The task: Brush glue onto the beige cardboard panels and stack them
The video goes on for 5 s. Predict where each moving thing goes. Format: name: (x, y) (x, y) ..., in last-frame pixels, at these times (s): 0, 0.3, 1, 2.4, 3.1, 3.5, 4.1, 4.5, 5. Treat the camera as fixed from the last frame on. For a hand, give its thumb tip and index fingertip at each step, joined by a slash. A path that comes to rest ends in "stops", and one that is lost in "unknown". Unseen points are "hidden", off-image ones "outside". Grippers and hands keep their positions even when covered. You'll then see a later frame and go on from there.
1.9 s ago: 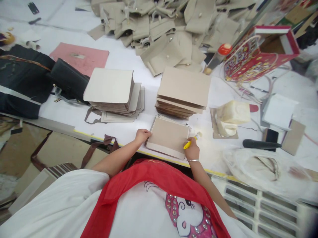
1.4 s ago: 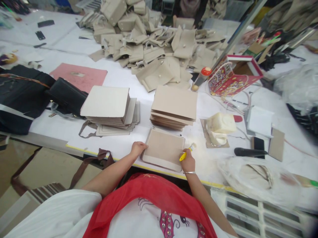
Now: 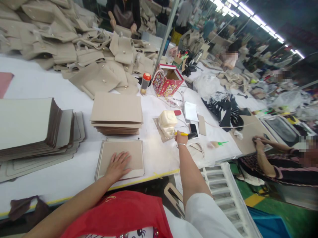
yellow glue brush: (181, 134) (181, 137) (182, 143) (162, 154) (169, 155) (159, 161) (165, 158) (156, 158) (146, 153)
thin translucent white strip: hidden hidden hidden hidden hidden hidden (152, 157) (141, 156) (123, 150)
left hand: (130, 168)/(132, 158) (130, 168)/(132, 158) (129, 168)/(131, 157) (129, 168)/(131, 157) (129, 168)/(131, 157) (130, 167)/(132, 157) (149, 164)/(150, 164) (141, 155)/(138, 159) (116, 149)/(115, 150)

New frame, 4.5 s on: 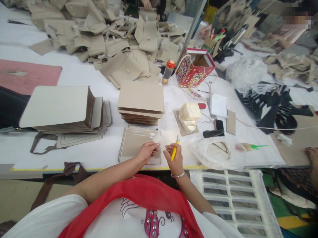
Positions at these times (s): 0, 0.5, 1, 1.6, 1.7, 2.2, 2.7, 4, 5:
yellow glue brush: (175, 149) (165, 144) (160, 134) (160, 132) (160, 132) (166, 136) (171, 139) (179, 140) (136, 83)
light grey panel: (57, 105) (57, 105) (57, 105) (57, 105) (57, 105) (57, 105) (56, 103) (140, 145) (140, 147)
thin translucent white strip: (161, 145) (144, 138) (141, 133) (141, 131) (141, 132) (144, 132) (143, 130) hidden hidden
left hand: (161, 144)/(157, 148) (138, 136)/(137, 137) (128, 132)/(127, 136) (129, 131)/(127, 135) (130, 131)/(127, 135) (131, 136)/(129, 132) (86, 126)/(73, 113) (149, 162)/(150, 162) (151, 119)/(150, 105)
right hand: (166, 150)/(171, 146) (159, 145)/(160, 142) (155, 134)/(157, 131) (155, 133)/(158, 130) (155, 133)/(157, 130) (160, 136)/(161, 132) (164, 140)/(166, 134) (174, 138)/(177, 135) (127, 81)/(129, 85)

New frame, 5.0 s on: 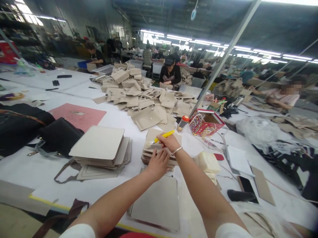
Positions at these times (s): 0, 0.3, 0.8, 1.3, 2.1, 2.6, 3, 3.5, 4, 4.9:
yellow glue brush: (163, 137) (167, 126) (177, 132) (195, 149) (194, 184) (205, 183) (193, 140) (201, 149) (194, 212) (180, 193)
beige cardboard panel: (158, 140) (158, 140) (158, 140) (158, 140) (158, 140) (164, 141) (165, 138) (164, 138) (160, 198) (156, 191)
left hand: (170, 168)/(171, 154) (168, 168)/(170, 154) (146, 147)/(152, 141) (148, 148)/(151, 141) (147, 154)/(152, 143) (148, 150)/(153, 140) (147, 146)/(152, 140) (142, 138)/(141, 130) (141, 189)/(139, 192) (139, 187)/(137, 190)
right hand: (158, 135)/(158, 137) (161, 125)/(162, 129) (172, 130)/(171, 134) (189, 145)/(189, 149) (188, 177)/(183, 169) (197, 180)/(195, 170) (187, 145)/(187, 139) (190, 149)/(192, 146) (186, 204)/(190, 204) (174, 192)/(177, 190)

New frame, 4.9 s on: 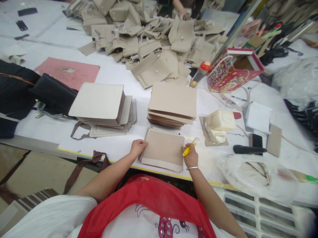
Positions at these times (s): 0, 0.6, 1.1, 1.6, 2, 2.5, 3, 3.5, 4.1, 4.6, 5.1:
yellow glue brush: (189, 149) (188, 147) (187, 146) (185, 146) (185, 146) (186, 147) (196, 154) (176, 140) (206, 150) (200, 163) (212, 163)
left hand: (148, 143)/(146, 146) (149, 144)/(146, 147) (147, 144)/(146, 146) (147, 144)/(145, 145) (147, 143)/(145, 146) (153, 148)/(159, 146) (158, 158)/(160, 145) (158, 159)/(164, 155) (161, 167)/(164, 155) (162, 167)/(164, 155) (181, 164)/(178, 159)
right hand: (183, 147)/(186, 146) (183, 147)/(185, 146) (182, 147)/(184, 145) (181, 148)/(183, 145) (182, 148)/(183, 145) (183, 149)/(183, 145) (188, 153)/(189, 151) (175, 137)/(170, 137) (205, 146)/(201, 145) (196, 163)/(198, 160) (203, 163)/(205, 157)

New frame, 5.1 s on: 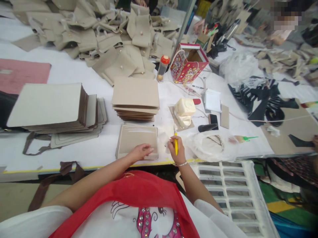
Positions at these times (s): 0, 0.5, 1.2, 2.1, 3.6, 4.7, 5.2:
yellow glue brush: (176, 142) (156, 142) (154, 129) (155, 128) (169, 136) hidden (190, 130)
light grey panel: (47, 104) (47, 104) (47, 104) (47, 104) (89, 133) (138, 144) (138, 144)
thin translucent white strip: (163, 140) (138, 136) (136, 129) (137, 127) (139, 128) hidden hidden
left hand: (152, 150)/(150, 146) (137, 135)/(135, 136) (125, 127)/(123, 132) (126, 126)/(124, 129) (101, 152)/(107, 149) (139, 160)/(146, 152) (143, 148)/(146, 138)
right hand: (169, 143)/(171, 138) (147, 146)/(152, 139) (149, 130)/(152, 126) (150, 129)/(153, 125) (163, 137)/(167, 133) unknown

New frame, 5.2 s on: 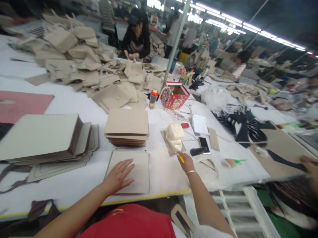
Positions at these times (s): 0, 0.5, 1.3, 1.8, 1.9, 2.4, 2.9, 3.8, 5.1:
yellow glue brush: (180, 156) (162, 121) (119, 104) (120, 110) (119, 115) (160, 115) (162, 131) (151, 112) (151, 168)
beige cardboard panel: (127, 122) (127, 122) (127, 122) (127, 122) (127, 122) (127, 122) (127, 122) (129, 116) (129, 168)
left hand: (131, 179)/(134, 167) (133, 137)/(134, 128) (133, 138)/(132, 128) (89, 120)/(96, 112) (95, 122)/(103, 114) (109, 136)/(112, 120) (107, 132)/(111, 118) (102, 129)/(103, 120) (104, 176)/(104, 179)
right hand: (178, 156)/(177, 154) (148, 116)/(146, 117) (114, 103)/(115, 107) (114, 109)/(114, 114) (112, 113)/(113, 118) (153, 114)/(153, 118) (157, 127)/(156, 127) (146, 114)/(145, 112) (145, 167)/(148, 165)

